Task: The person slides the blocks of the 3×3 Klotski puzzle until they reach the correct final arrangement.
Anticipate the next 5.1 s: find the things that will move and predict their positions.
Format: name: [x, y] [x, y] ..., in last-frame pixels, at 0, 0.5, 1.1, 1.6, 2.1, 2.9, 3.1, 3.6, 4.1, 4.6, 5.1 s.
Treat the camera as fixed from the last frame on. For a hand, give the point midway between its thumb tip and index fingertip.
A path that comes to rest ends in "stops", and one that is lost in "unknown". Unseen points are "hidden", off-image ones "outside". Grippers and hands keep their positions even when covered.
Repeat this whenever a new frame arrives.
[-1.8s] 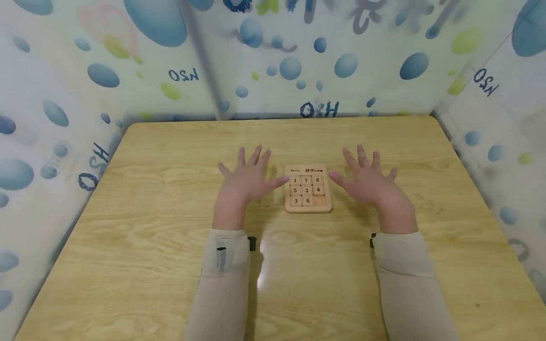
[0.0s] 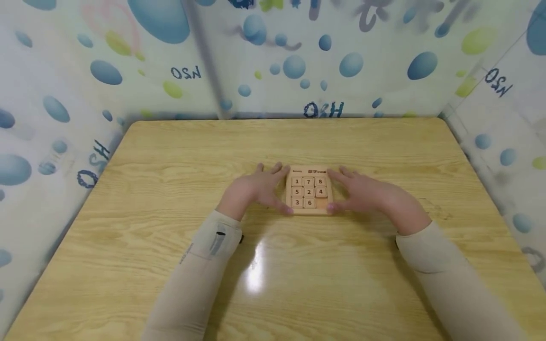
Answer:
wooden number 7 tile: [309, 181] [309, 181] [309, 181] [309, 181] [309, 181] [309, 181] [309, 180] [313, 181] [320, 180] stops
right hand: [321, 189] [318, 211] [319, 223] [316, 195] [314, 201] [309, 200] [303, 196] [304, 197] [311, 197] [312, 199] unknown

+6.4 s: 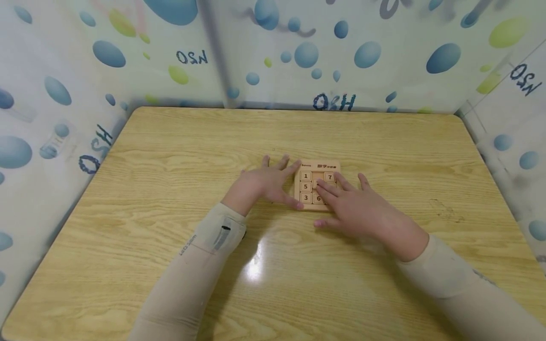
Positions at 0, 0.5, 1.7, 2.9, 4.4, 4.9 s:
wooden number 8 tile: hidden hidden [330, 188] [318, 187] stops

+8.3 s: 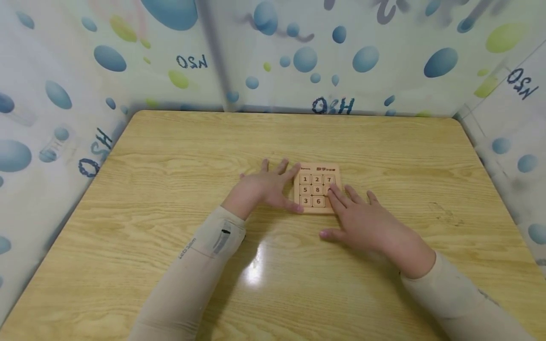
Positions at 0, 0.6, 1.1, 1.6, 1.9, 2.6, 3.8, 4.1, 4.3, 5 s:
wooden number 8 tile: [317, 189] [317, 189] [317, 189] [317, 189] [317, 189] [317, 189] [317, 189] [316, 189] [314, 189] [306, 189]
wooden number 6 tile: [318, 201] [318, 200] [323, 200] [327, 200] stops
wooden number 3 tile: [305, 201] [305, 201] [305, 201] [306, 200] [315, 200] stops

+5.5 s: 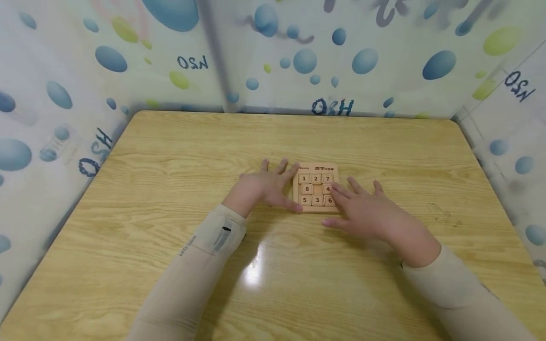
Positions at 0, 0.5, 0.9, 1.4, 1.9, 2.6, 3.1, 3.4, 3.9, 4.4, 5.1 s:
wooden number 4 tile: [328, 189] [318, 189] stops
right hand: [320, 203] [311, 205] [308, 204] [316, 196] unknown

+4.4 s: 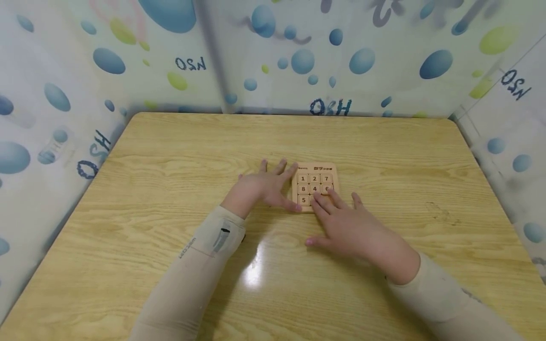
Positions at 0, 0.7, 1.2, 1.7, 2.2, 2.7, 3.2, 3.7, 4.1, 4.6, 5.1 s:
wooden number 4 tile: [315, 189] [315, 189] [315, 189] [315, 189] [315, 194] [315, 198] stops
wooden number 3 tile: [317, 200] [323, 200] [328, 200] hidden hidden hidden [328, 200] stops

